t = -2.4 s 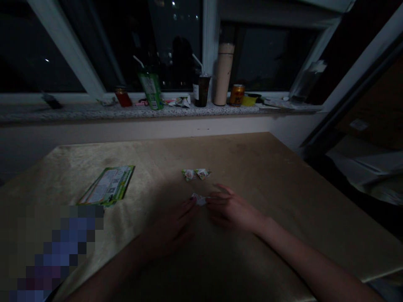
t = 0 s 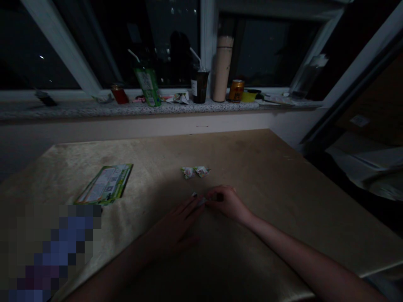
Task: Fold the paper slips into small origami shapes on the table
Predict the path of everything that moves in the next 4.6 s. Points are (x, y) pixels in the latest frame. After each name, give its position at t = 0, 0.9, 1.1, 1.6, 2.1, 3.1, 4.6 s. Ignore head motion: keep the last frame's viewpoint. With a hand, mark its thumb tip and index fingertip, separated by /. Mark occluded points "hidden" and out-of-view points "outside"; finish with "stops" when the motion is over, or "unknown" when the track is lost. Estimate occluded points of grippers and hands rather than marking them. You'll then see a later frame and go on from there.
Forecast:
left hand: (198, 238)/(206, 207) (199, 239)/(207, 208) (199, 240)/(207, 207) (200, 240)/(207, 207) (200, 240)/(208, 208) (201, 242)/(208, 209) (205, 247)/(210, 208)
right hand: (207, 203)/(206, 201) (209, 204)/(205, 205) (213, 203)/(209, 189) (213, 204)/(211, 203) (211, 203)/(209, 205) (212, 206)/(208, 203) (214, 218)/(206, 210)

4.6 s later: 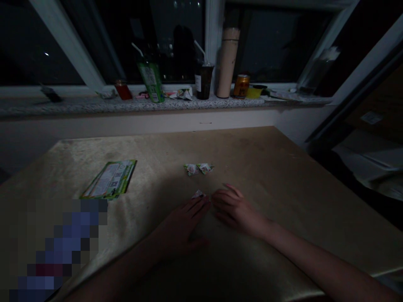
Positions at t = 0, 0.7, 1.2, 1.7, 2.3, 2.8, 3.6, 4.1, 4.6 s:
left hand: (208, 243)/(213, 205) (206, 241)/(212, 205) (202, 246)/(214, 216) (195, 211)/(187, 204) (199, 208)/(197, 201) (201, 210)/(205, 197) (196, 204)/(203, 198) (189, 203)/(198, 193) (190, 204)/(200, 194)
right hand: (217, 214)/(209, 207) (215, 210)/(205, 205) (213, 213)/(209, 205) (213, 211)/(209, 205) (213, 201)/(209, 202) (200, 202)/(201, 190) (203, 199)/(193, 197) (206, 198)/(196, 196) (204, 201)/(199, 198)

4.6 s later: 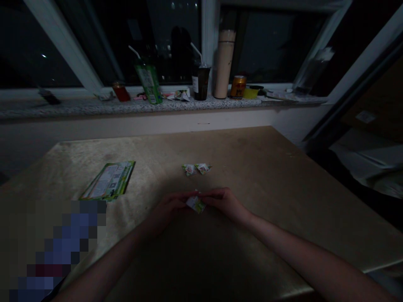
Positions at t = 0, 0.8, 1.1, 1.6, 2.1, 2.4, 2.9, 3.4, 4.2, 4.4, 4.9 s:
folded green and white paper slip: (196, 204) (198, 199) (197, 205) (196, 207) (197, 218) (196, 223) (199, 220) (204, 214) (201, 201) (202, 197) (201, 202)
left hand: (188, 204)/(198, 194) (197, 203)/(197, 198) (193, 200)/(195, 199) (192, 200)/(195, 202) (194, 203)/(197, 208) (196, 205)/(196, 212) (198, 207)/(197, 216) (197, 208)/(198, 218) (191, 198)/(192, 212) (194, 201)/(193, 212) (193, 202)/(188, 217)
right hand: (201, 201)/(197, 198) (194, 216)/(199, 210) (196, 220)/(200, 216) (196, 221)/(199, 217) (195, 217)/(201, 222) (194, 213)/(200, 217) (197, 205)/(202, 210) (201, 198)/(205, 203) (198, 213)/(199, 211) (197, 211)/(198, 206) (209, 209)/(210, 204)

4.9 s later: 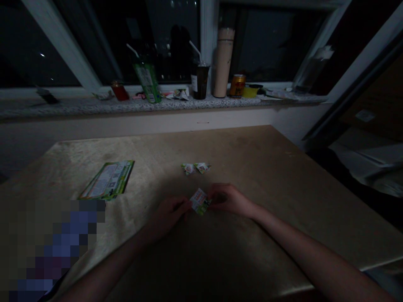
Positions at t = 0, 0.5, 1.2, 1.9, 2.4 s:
left hand: (192, 201)/(187, 216) (198, 218)/(202, 202) (194, 211)/(201, 212) (193, 212)/(196, 213) (194, 206)/(194, 207)
right hand: (208, 208)/(209, 203) (209, 213)/(209, 207) (207, 218)/(207, 209) (203, 211)/(202, 212) (203, 204)/(205, 205)

